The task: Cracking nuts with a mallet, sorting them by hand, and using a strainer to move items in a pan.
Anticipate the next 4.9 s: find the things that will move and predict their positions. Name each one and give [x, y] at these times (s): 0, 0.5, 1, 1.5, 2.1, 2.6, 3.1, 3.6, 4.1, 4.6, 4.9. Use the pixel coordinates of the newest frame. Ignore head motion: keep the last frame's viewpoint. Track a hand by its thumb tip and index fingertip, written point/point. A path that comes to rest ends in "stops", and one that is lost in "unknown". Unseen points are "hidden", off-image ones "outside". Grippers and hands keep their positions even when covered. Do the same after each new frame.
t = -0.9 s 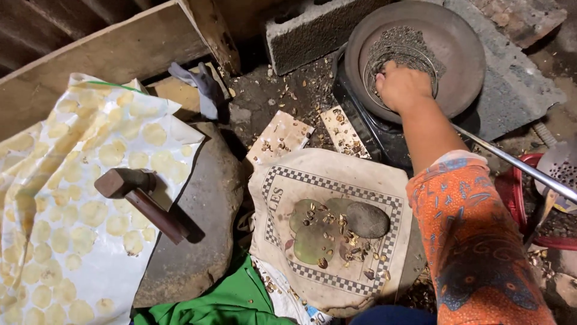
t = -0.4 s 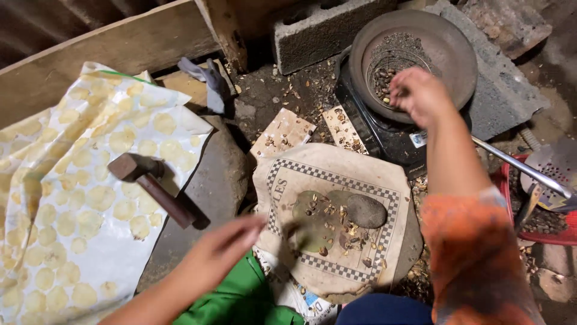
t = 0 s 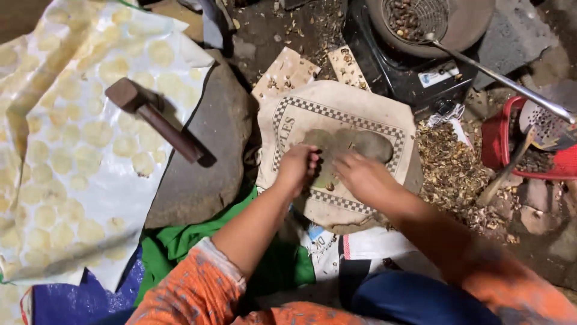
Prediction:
rounded grey pounding stone: [371, 146] [363, 154] [344, 147] [341, 147] [338, 142] [333, 163] [333, 163] [330, 168] [319, 151] [321, 157] [313, 152]
left hand: [310, 148]/[316, 148] [327, 160]/[324, 155] [320, 157]/[322, 149] [322, 160]/[320, 149] [317, 155]/[316, 150] [311, 151]/[313, 143] [309, 156]/[314, 142] [312, 157]/[312, 150] [304, 163]/[304, 152] [307, 161]/[302, 154] [303, 165]/[299, 152]
right hand: [340, 168]/[332, 152] [359, 155]/[364, 137] [345, 158]/[351, 140] [339, 162]/[346, 144] [335, 147]/[339, 130] [395, 142]/[386, 134] [440, 132]/[451, 122] [322, 179]/[330, 154] [317, 163]/[317, 141] [319, 162]/[323, 142] [312, 167]/[315, 144]

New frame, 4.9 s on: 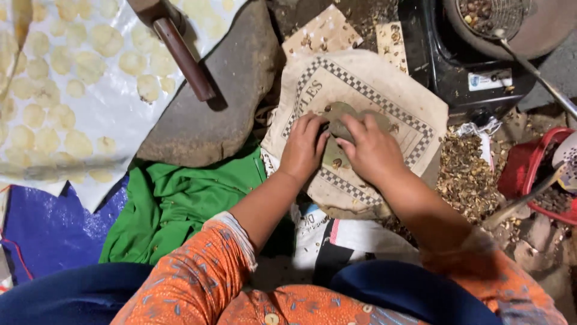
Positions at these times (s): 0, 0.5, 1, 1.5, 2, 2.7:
rounded grey pounding stone: [344, 125] [355, 124] [337, 122] [347, 110] [409, 97] [413, 99]
left hand: [330, 138]/[328, 123] [333, 136]/[329, 110] [348, 169]/[319, 114] [347, 164]/[322, 117] [347, 142]/[349, 124] [373, 148]/[369, 117]
right hand: [341, 142]/[348, 116] [351, 132]/[358, 112] [337, 130]/[339, 105] [346, 117]/[352, 99] [403, 118]/[404, 87] [392, 134]/[394, 129]

